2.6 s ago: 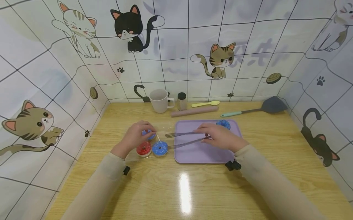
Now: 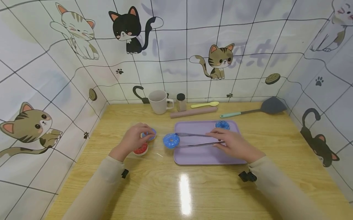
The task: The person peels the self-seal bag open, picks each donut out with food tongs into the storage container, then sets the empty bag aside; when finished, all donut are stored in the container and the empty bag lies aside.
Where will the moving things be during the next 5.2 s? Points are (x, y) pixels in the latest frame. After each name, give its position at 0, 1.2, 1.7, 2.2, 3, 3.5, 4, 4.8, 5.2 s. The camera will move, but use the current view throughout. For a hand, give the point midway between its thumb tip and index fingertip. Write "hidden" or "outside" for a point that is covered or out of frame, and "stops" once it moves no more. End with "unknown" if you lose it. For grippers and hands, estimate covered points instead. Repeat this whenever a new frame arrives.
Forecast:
metal food tongs: (199, 140) (220, 131) (213, 137) (191, 141) (174, 146) (168, 146) (164, 146) (168, 146) (180, 147)
blue frosted donut: (172, 141) (196, 128) stops
red frosted donut: (141, 149) (141, 149) (141, 149) (141, 149) (141, 149) (141, 149) (141, 149) (145, 148) (154, 148)
right hand: (212, 140) (233, 135) (223, 140) (202, 144) (185, 147) (178, 146) (175, 145) (179, 146) (191, 147)

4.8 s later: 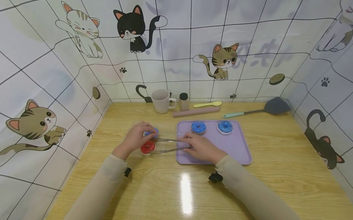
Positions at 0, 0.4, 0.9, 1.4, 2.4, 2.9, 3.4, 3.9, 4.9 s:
metal food tongs: (171, 145) (182, 146) (207, 142) (236, 147) (261, 152) (262, 153) (246, 149) (216, 147) (184, 141)
red frosted donut: (148, 147) (158, 147) (181, 141) (206, 144) (229, 145) stops
right hand: (182, 145) (193, 146) (220, 145) (249, 149) (275, 156) (275, 157) (258, 152) (227, 151) (194, 144)

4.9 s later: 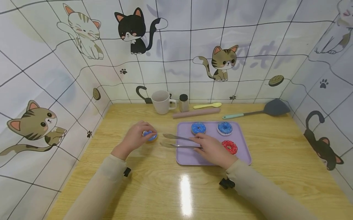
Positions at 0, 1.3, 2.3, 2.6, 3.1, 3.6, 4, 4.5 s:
metal food tongs: (184, 142) (172, 139) (173, 142) (184, 144) (198, 148) (219, 148) (225, 153) (227, 156)
blue frosted donut: (150, 135) (150, 135) (152, 139) (158, 140) (170, 142) (190, 140) (196, 146) (197, 149)
left hand: (158, 134) (159, 135) (158, 136) (157, 136) (156, 136) (154, 137) (152, 138) (152, 140)
right hand: (193, 145) (182, 141) (184, 144) (192, 147) (207, 150) (230, 153) (236, 158) (237, 161)

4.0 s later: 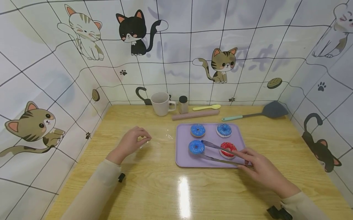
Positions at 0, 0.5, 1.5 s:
metal food tongs: (225, 155) (227, 157) (260, 139)
right hand: (237, 160) (237, 162) (272, 148)

